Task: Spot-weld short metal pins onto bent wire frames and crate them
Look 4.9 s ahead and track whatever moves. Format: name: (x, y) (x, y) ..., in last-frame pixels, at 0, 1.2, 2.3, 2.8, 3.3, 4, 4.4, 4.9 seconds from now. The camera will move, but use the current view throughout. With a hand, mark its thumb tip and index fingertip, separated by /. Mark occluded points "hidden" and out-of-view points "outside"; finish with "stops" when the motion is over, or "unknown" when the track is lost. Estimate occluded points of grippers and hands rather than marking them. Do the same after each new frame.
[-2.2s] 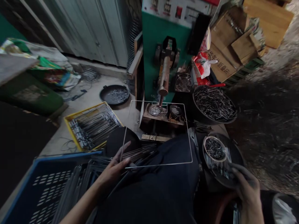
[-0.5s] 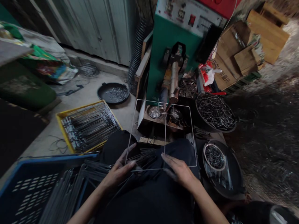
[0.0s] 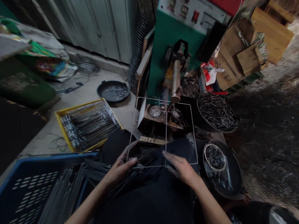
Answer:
rectangular bent wire frame: (164, 132) (165, 93) (150, 155) (160, 143) (168, 133) (160, 123) (151, 122) (151, 120)
straight metal rod: (166, 136) (167, 96) (155, 156) hidden hidden hidden hidden hidden
short metal pin: hidden hidden hidden hidden hidden (173, 119) (166, 114) (165, 114)
left hand: (138, 158)/(135, 143) (146, 105)/(143, 95) unknown
right hand: (167, 168)/(163, 153) (171, 113)/(172, 108) (185, 180)/(182, 185) (212, 153)/(213, 154) (221, 159)/(223, 158) (173, 118)/(174, 122) (166, 116)/(168, 119) (165, 115)/(166, 118)

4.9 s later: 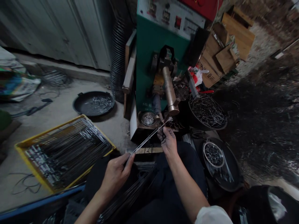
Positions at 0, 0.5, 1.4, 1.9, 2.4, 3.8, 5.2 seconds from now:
rectangular bent wire frame: (149, 137) (150, 136) (151, 133) hidden hidden (167, 125) (168, 123)
left hand: (134, 155)/(129, 168) (133, 154)/(130, 164) (132, 142)/(128, 147) unknown
right hand: (164, 127)/(165, 130) (164, 126)/(164, 129) (173, 134)/(172, 137) (217, 155)/(218, 154) unknown

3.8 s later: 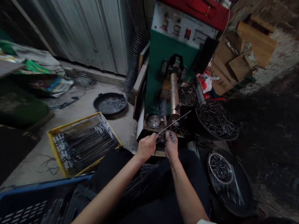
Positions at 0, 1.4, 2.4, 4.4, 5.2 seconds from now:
rectangular bent wire frame: (169, 128) (170, 126) (175, 131) hidden hidden
bundle of bent wire frames: (138, 184) (138, 184) (138, 184) (125, 184) (128, 180)
left hand: (155, 137)/(156, 139) (158, 132)/(158, 134) (159, 128)/(159, 130) outside outside
right hand: (167, 131)/(165, 133) (168, 128)/(168, 133) (169, 137)/(167, 141) (148, 172)/(148, 169) (150, 173)/(150, 169)

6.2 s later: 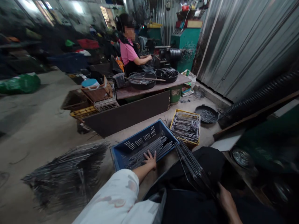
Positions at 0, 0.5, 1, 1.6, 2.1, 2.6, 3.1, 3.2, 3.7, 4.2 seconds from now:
bundle of bent wire frames: (195, 168) (194, 168) (193, 169) (194, 170) (194, 169) (193, 170) (194, 166) (196, 169) (211, 182) (215, 185)
left hand: (153, 172)/(155, 152) (154, 172)/(155, 152) (154, 172)/(155, 152) (152, 173)/(155, 152) (152, 172)/(155, 152) (152, 172)/(155, 152) (153, 169)/(154, 152) (156, 165)/(155, 151) (201, 163)/(197, 161) (215, 157)/(207, 155)
right hand: (218, 194)/(217, 182) (218, 188)/(215, 182) (223, 197)/(216, 184) (220, 198)/(216, 186) (221, 199)/(215, 186) (221, 199)/(215, 185) (222, 208)/(219, 192) (224, 207)/(220, 193) (231, 197)/(228, 189) (256, 208)/(256, 202)

